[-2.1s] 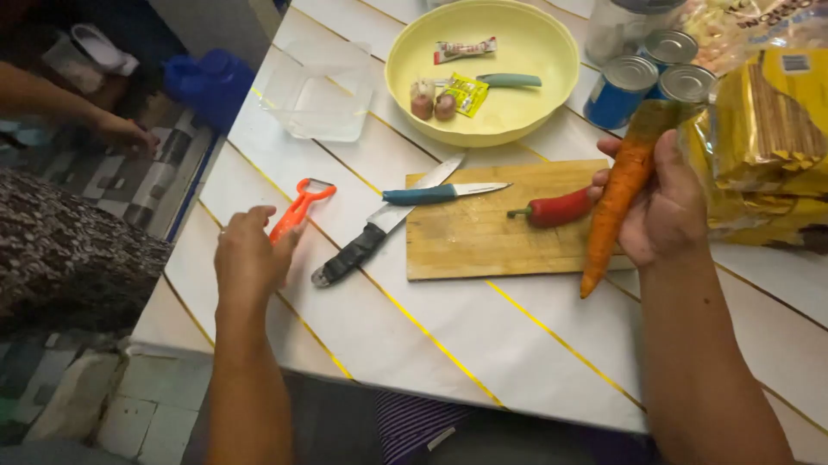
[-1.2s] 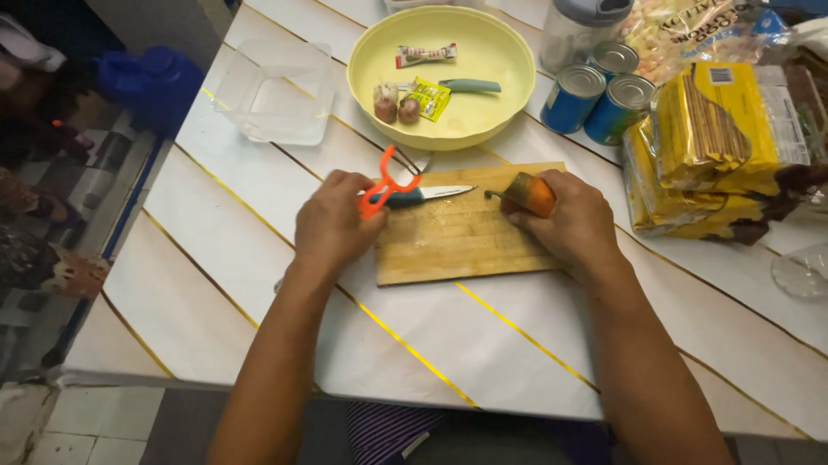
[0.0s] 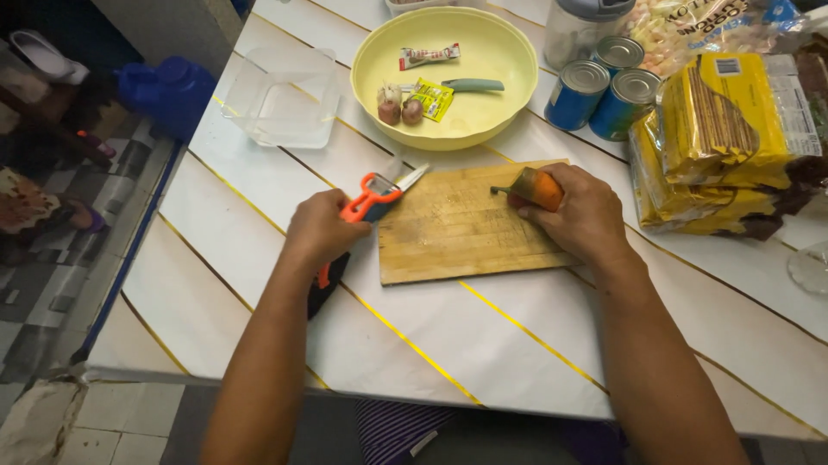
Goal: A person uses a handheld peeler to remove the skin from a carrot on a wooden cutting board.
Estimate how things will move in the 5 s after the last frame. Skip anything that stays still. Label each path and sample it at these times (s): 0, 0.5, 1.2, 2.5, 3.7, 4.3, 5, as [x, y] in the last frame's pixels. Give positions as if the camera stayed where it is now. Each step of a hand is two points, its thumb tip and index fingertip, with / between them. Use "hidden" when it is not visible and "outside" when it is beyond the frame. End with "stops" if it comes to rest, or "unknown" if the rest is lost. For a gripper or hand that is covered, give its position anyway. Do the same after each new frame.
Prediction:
carrot: [542, 192] [563, 216] [533, 215] [523, 181] [565, 165] [601, 155] [561, 183]
orange peeler: [361, 207] [326, 212] [465, 217] [490, 179] [522, 212] [494, 268] [461, 206]
small blue-handled knife: [388, 198] [355, 204] stops
large knife with black wrapped handle: [336, 265] [313, 267] [319, 254] stops
left hand: [369, 230]/[352, 221] [337, 233]/[319, 222] [473, 239]/[463, 200] [498, 197]/[480, 155] [527, 232]/[508, 190] [493, 288]/[483, 264] [468, 230]/[456, 196]
right hand: [517, 211]/[533, 174] [568, 157]/[544, 153] [572, 180]/[529, 145] [569, 136]/[512, 119] [627, 127]/[571, 98] [694, 108]/[632, 80] [625, 116]/[569, 104]

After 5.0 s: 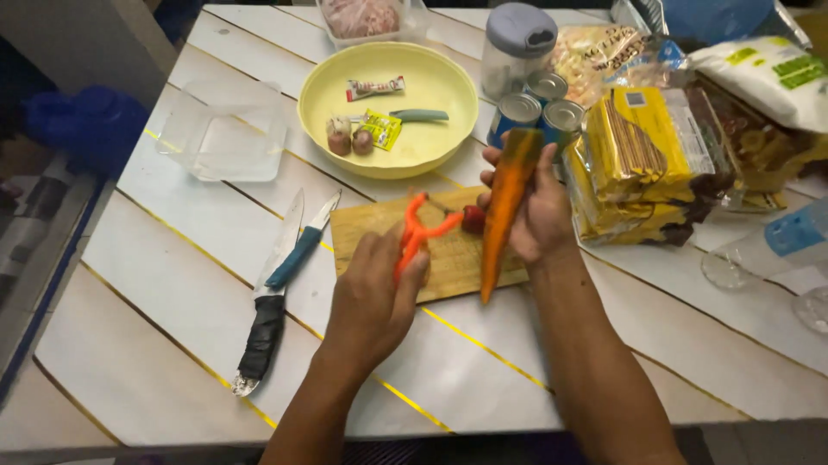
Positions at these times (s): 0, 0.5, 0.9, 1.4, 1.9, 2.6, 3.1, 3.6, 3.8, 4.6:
carrot: [506, 207] [477, 222] [472, 221] [474, 212] [474, 210] [472, 209] [476, 202] [472, 203] [472, 210] [483, 200]
orange peeler: [415, 235] [437, 192] [446, 194] [462, 196] [460, 198] [458, 203] [461, 197] [458, 202] [462, 211] [456, 248]
left hand: [424, 258]/[410, 225] [444, 207]/[431, 180] [452, 213]/[431, 180] [471, 216]/[445, 180] [467, 218]/[443, 187] [468, 220]/[442, 185] [471, 214]/[445, 182] [469, 221]/[440, 189] [470, 231]/[446, 199] [462, 266]/[449, 258]
right hand: [555, 145]/[507, 135] [510, 156]/[466, 154] [500, 164]/[461, 162] [503, 157]/[462, 156] [501, 159]/[464, 159] [498, 164]/[461, 161] [498, 163]/[460, 158] [494, 169]/[459, 163] [504, 168]/[472, 169] [517, 160]/[490, 158]

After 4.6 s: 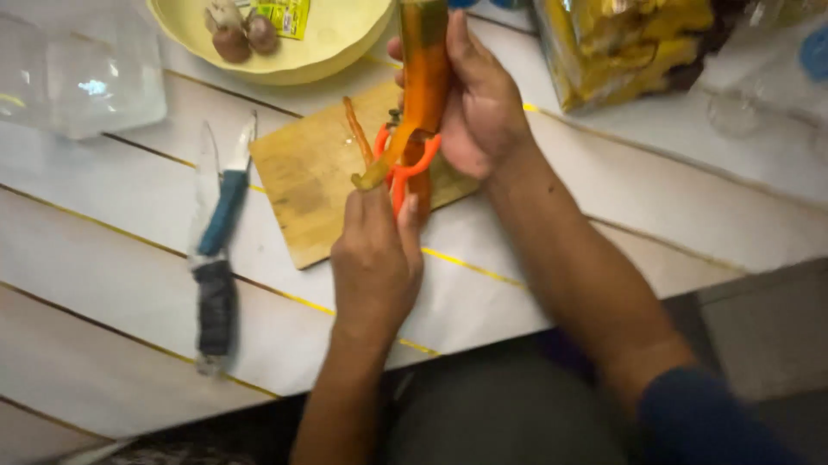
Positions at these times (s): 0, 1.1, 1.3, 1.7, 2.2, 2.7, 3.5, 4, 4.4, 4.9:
carrot: [423, 97] [443, 102] [440, 105] [434, 114] [434, 114] [431, 112] [453, 99] [431, 126] [429, 126] [440, 110]
orange peeler: [400, 177] [370, 203] [383, 171] [401, 115] [392, 69] [404, 121] [317, 204] [379, 179] [393, 176] [379, 277]
left hand: [411, 201]/[394, 190] [384, 222]/[379, 217] [398, 196]/[359, 163] [415, 139]/[382, 108] [407, 104]/[373, 65] [417, 146]/[383, 117] [329, 231]/[310, 206] [397, 204]/[366, 174] [404, 201]/[379, 171] [384, 298]/[367, 284]
right hand: [458, 22]/[419, 26] outside/[418, 15] outside/[416, 7] [466, 4]/[416, 17] [458, 1]/[414, 18] [469, 21]/[412, 34] outside/[431, 25] [467, 20]/[417, 31] [467, 26]/[413, 40] [502, 1]/[431, 36]

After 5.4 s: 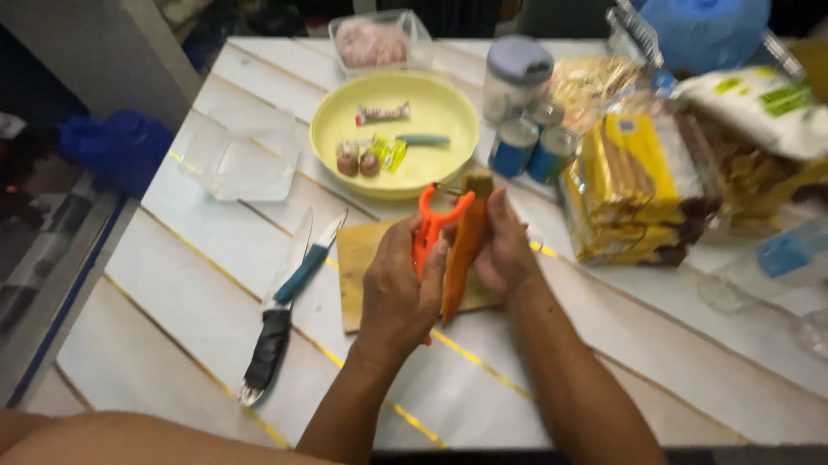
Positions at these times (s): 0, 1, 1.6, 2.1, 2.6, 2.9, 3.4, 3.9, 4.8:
carrot: [466, 243] [464, 233] [456, 244] [474, 232] [506, 217] [505, 220] [475, 247] [474, 245] [483, 235]
orange peeler: [431, 225] [452, 216] [444, 247] [452, 298] [442, 331] [423, 314] [430, 259] [456, 212] [457, 266]
left hand: [443, 242]/[426, 217] [462, 233]/[444, 214] [452, 265]/[435, 248] [456, 316]/[442, 316] [445, 349]/[433, 340] [428, 336]/[416, 327] [437, 276]/[426, 258] [459, 231]/[448, 210] [465, 282]/[453, 271]
right hand: [499, 193]/[469, 196] [485, 194]/[457, 183] [480, 200]/[454, 190] [505, 188]/[479, 188] [555, 170]/[517, 171] [550, 171]/[511, 158] [501, 193]/[474, 194] [493, 193]/[461, 195] [515, 182]/[484, 187]

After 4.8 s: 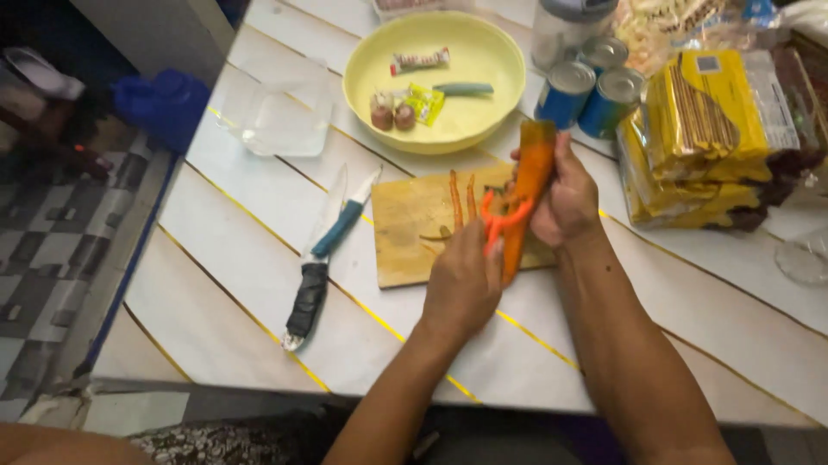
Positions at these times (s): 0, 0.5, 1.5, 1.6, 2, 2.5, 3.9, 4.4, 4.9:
carrot: [525, 194] [527, 194] [507, 211] [510, 212] [503, 204] [523, 198] [504, 201] [504, 212] [501, 213]
orange peeler: [495, 226] [449, 286] [488, 180] [489, 183] [484, 186] [441, 283] [394, 192] [409, 195] [461, 183]
left hand: [503, 243]/[491, 231] [453, 303]/[438, 298] [495, 198]/[478, 177] [495, 201]/[479, 180] [497, 209]/[476, 187] [446, 301]/[432, 292] [409, 204]/[389, 189] [417, 201]/[412, 199] [471, 198]/[455, 179]
right hand: [565, 136]/[529, 141] [576, 124]/[526, 137] [539, 151]/[495, 153] [541, 152]/[497, 154] [525, 154]/[491, 155] [569, 128]/[523, 144] [496, 155]/[508, 129] [502, 169]/[486, 139] [515, 151]/[493, 131]

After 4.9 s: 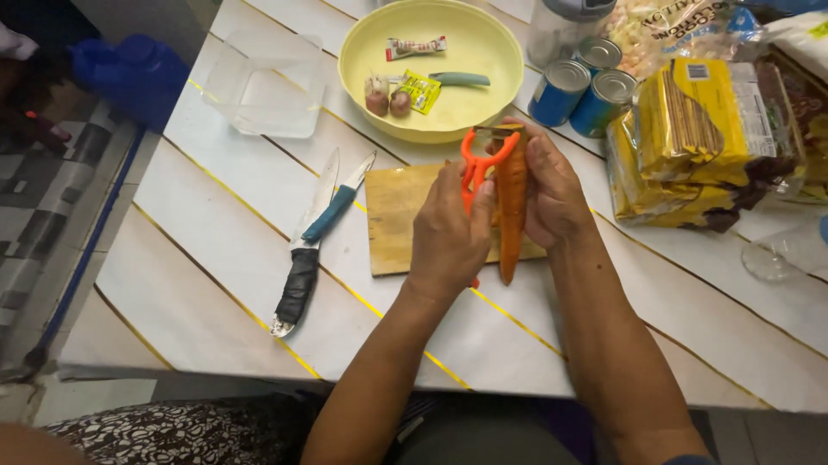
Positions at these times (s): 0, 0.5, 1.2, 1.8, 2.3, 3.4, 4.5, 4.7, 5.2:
carrot: [511, 200] [519, 189] [521, 176] [538, 168] [553, 170] [531, 186] [506, 191] [507, 203] [519, 203]
orange peeler: [477, 168] [504, 160] [510, 163] [509, 241] [483, 273] [516, 145] [492, 166] [488, 172] [510, 166]
left hand: [488, 184]/[470, 164] [513, 178]/[496, 160] [519, 181]/[500, 170] [516, 259]/[500, 238] [486, 294]/[474, 278] [527, 162]/[509, 143] [506, 185]/[485, 174] [502, 186]/[483, 176] [521, 176]/[501, 156]
right hand: [531, 139]/[506, 118] [549, 134]/[521, 111] [547, 133]/[522, 114] [585, 125]/[552, 112] [618, 117]/[576, 110] [573, 120]/[531, 110] [533, 132]/[509, 146] [529, 139]/[504, 154] [549, 128]/[523, 138]

